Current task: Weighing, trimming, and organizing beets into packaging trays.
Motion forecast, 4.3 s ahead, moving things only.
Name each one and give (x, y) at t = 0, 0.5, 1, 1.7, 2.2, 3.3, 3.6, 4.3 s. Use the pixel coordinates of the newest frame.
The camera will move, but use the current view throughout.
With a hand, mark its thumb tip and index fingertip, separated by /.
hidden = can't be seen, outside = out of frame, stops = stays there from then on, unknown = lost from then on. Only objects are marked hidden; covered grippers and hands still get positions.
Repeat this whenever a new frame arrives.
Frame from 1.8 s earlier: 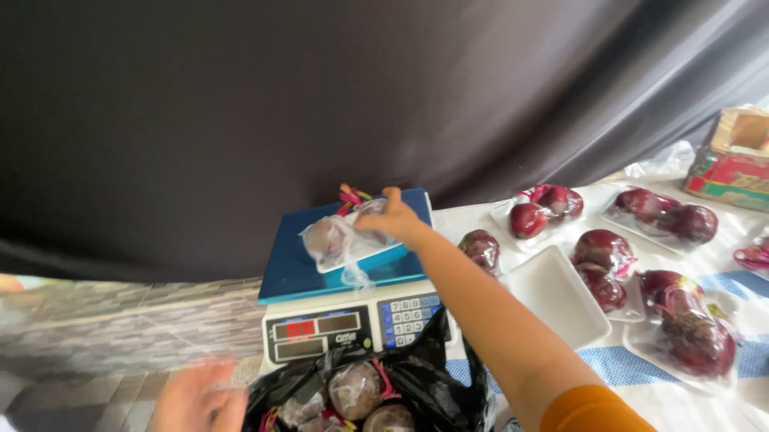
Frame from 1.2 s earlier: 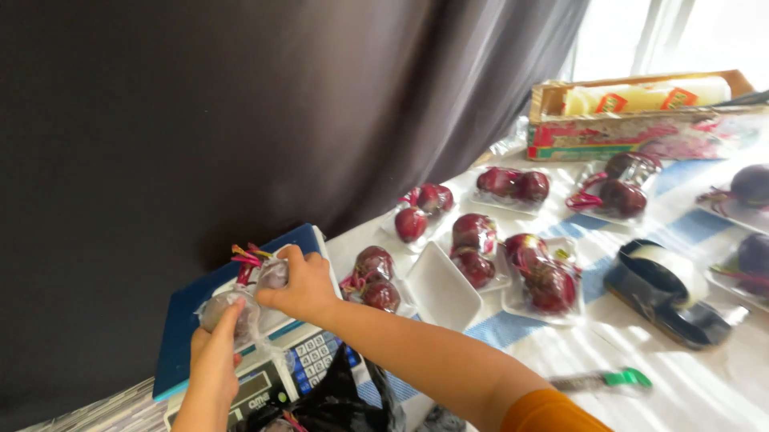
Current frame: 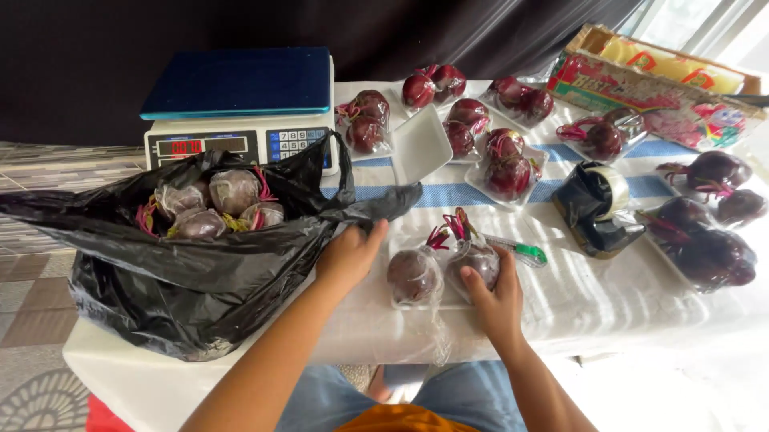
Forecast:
smooth dark beet with a green shoot: (412, 275) (398, 278) (398, 278) (350, 272) (356, 283) (333, 298) (334, 303) (335, 286)
large rough beet with pink stems: (473, 269) (475, 248) (429, 245) stops
white foam tray: (441, 287) (439, 271) (405, 254) stops
black plastic bag of beets: (204, 258) (184, 247) (178, 255) stops
clear plastic wrap: (415, 280) (401, 283) (401, 283) (353, 278) (363, 289) (349, 289) (357, 301) (351, 292)
clear plastic wrap: (473, 266) (470, 248) (439, 251) stops
left hand: (390, 220)/(369, 242) (21, 225)/(86, 224) (336, 281)/(333, 259) (374, 289)/(332, 244) (375, 312)/(332, 268) (349, 319)/(311, 270) (305, 314)/(348, 297) (358, 303)/(318, 268)
right hand: (461, 269)/(489, 246) (447, 257)/(471, 241) (497, 245)/(485, 233) (452, 277)/(482, 241) (385, 312)/(390, 314) (383, 272)/(379, 282) (393, 274)/(387, 286) (391, 297)/(388, 311)

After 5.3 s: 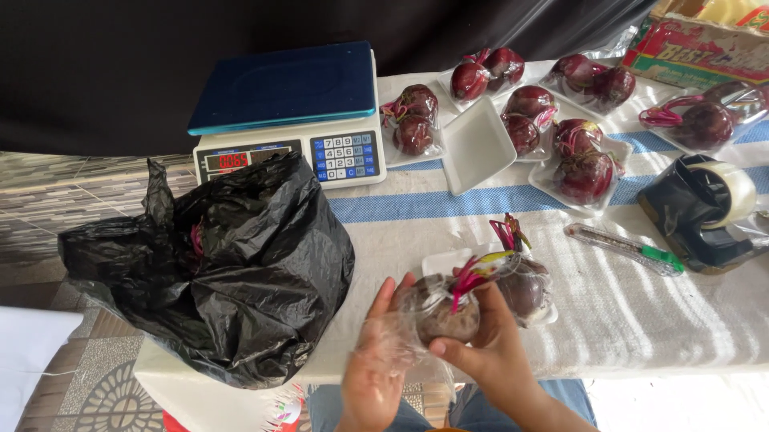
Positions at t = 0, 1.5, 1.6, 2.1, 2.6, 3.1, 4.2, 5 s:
smooth dark beet with a green shoot: (445, 312) (537, 319) (505, 310) (457, 286) stops
large rough beet with pink stems: (525, 288) (525, 288) (525, 288) (525, 288) (512, 277) (516, 278) (405, 330) (386, 307)
clear plastic wrap: (394, 338) (403, 316) (411, 337) hidden hidden hidden (376, 259) (376, 259)
clear plastic wrap: (530, 290) (530, 290) (530, 290) (530, 290) (515, 273) (519, 275) (424, 330) (406, 306)
left hand: (383, 335)/(395, 281) (443, 371)/(426, 322) (419, 347)/(414, 336) (402, 267)/(384, 232) (469, 321)/(441, 297) (460, 318)/(458, 273) (449, 368)/(425, 290) (403, 340)/(379, 271)
right hand: (434, 345)/(455, 277) (549, 367)/(556, 274) (493, 357)/(526, 276) (431, 323)/(473, 271) (503, 295)/(531, 250) (512, 315)/(549, 254) (521, 310)/(515, 324) (517, 316)/(538, 280)

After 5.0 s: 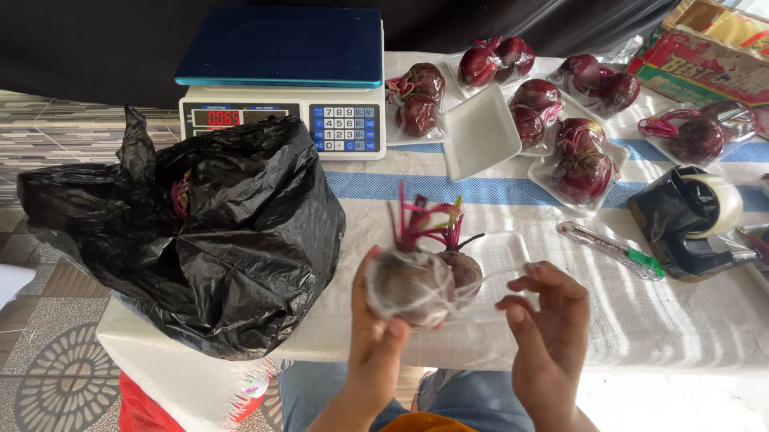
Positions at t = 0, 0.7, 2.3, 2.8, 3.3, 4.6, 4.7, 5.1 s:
large rough beet with pink stems: (410, 287) (429, 305) hidden hidden hidden (578, 309) (598, 293) (606, 283)
clear plastic wrap: (417, 289) (439, 305) (375, 305) (382, 300) (410, 317) (339, 251) (377, 242) (383, 237)
left hand: (404, 324)/(378, 253) (466, 341)/(404, 282) unknown
right hand: (516, 310)/(539, 276) (509, 323)/(507, 329) (430, 361)/(412, 346) (441, 357)/(428, 337) (457, 350)/(458, 287) (635, 309)/(537, 269) (654, 309)/(567, 257) (654, 316)/(587, 251)

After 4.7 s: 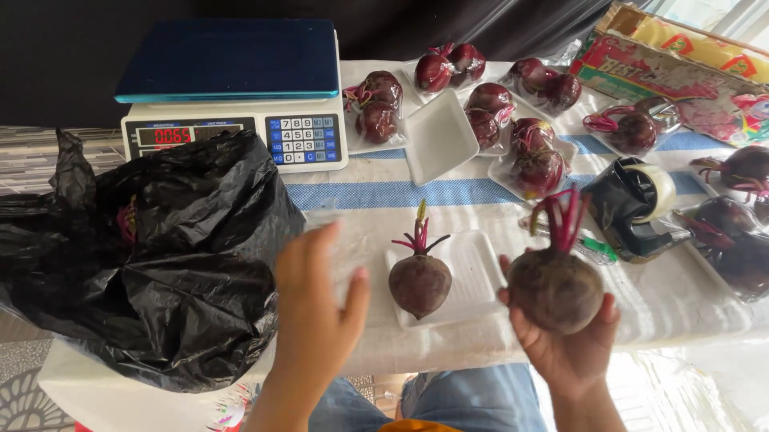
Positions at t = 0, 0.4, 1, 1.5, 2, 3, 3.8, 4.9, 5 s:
large rough beet with pink stems: (555, 289) (559, 283) (478, 291) (386, 322) (370, 319) (368, 321) (380, 339) (381, 350) (380, 350)
clear and green utility knife: (585, 244) (585, 244) (585, 244) (585, 244) (576, 248) (497, 288) (437, 324) (432, 327) (431, 327)
clear plastic wrap: (344, 254) (350, 249) (361, 241) stops
left hand: (353, 278)/(325, 238) (431, 340)/(393, 262) (449, 350)/(414, 268) (375, 351)/(394, 298) (330, 319)/(382, 310) (322, 322)/(390, 303) (359, 345)/(379, 298) (369, 366)/(379, 307) (372, 368)/(377, 306)
right hand: (608, 298)/(528, 255) (607, 305)/(545, 247) (461, 343)/(510, 269) (561, 241)/(555, 222) (567, 261)/(577, 242) (507, 320)/(491, 291) (443, 330)/(413, 301) (429, 336)/(408, 316) (427, 335)/(408, 314)

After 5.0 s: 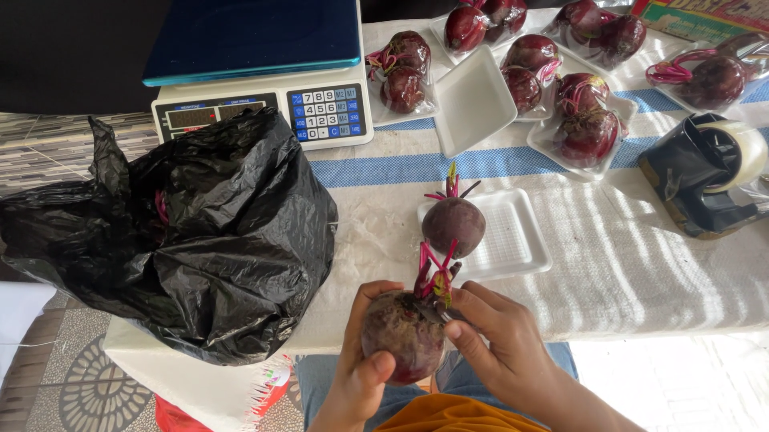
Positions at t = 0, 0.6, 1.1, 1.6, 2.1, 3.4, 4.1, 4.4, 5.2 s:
large rough beet with pink stems: (402, 337) (388, 336) (385, 328) (377, 328) (384, 327) (378, 320) (382, 321) (384, 321) (392, 329)
clear and green utility knife: (453, 319) (441, 317) (440, 311) (429, 309) (431, 303) (439, 296) (446, 301) (445, 307) (447, 307)
left hand: (392, 358)/(400, 290) (368, 350)/(387, 291) (379, 348)/(374, 289) (353, 333)/(378, 290) (369, 332)/(383, 292) (364, 324)/(372, 286) (364, 322)/(379, 288) (366, 321)/(382, 289) (387, 338)/(382, 291)
right hand: (452, 323)/(433, 299) (441, 321)/(428, 289) (432, 318)/(428, 286) (430, 316)/(418, 285) (431, 311)/(423, 284) (447, 295)/(440, 313) (451, 281)/(444, 310) (445, 287)/(445, 322) (445, 293)/(456, 328)

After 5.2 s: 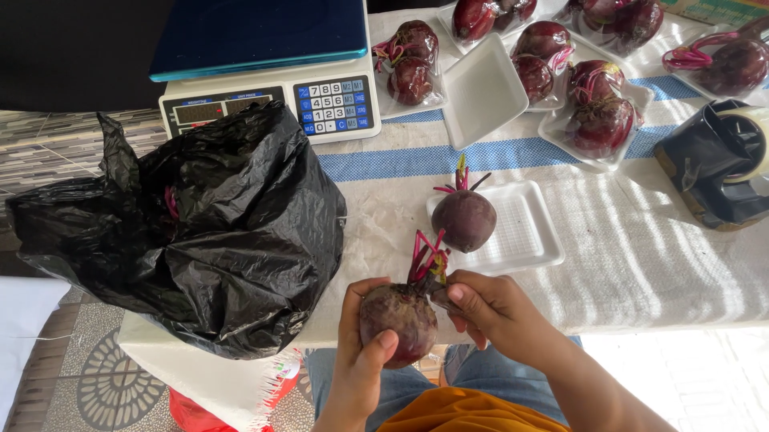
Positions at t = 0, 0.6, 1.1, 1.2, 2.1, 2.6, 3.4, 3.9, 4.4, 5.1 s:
large rough beet with pink stems: (398, 324) (380, 305) (367, 310) (372, 314) (407, 311) (410, 312) (412, 315) (414, 321) (418, 337) (407, 327)
clear and green utility knife: (453, 302) (465, 321) (453, 297) (464, 289) (463, 287) (461, 285) (466, 282) (498, 302) (497, 306) (483, 311)
left hand: (393, 334)/(388, 286) (401, 321)/(360, 274) (349, 324)/(368, 275) (340, 319)/(384, 283) (439, 341)/(384, 275) (436, 343)/(390, 276) (441, 343)/(392, 277) (446, 355)/(400, 280) (447, 376)/(410, 287) (441, 365)/(400, 285)
right hand: (451, 288)/(462, 323) (441, 282)/(445, 319) (457, 301)/(473, 311) (474, 293)/(478, 306) (471, 286)/(461, 307) (471, 287)/(453, 292) (477, 284)/(459, 293) (481, 309)/(465, 293) (482, 313)/(460, 303) (477, 304)/(456, 302)

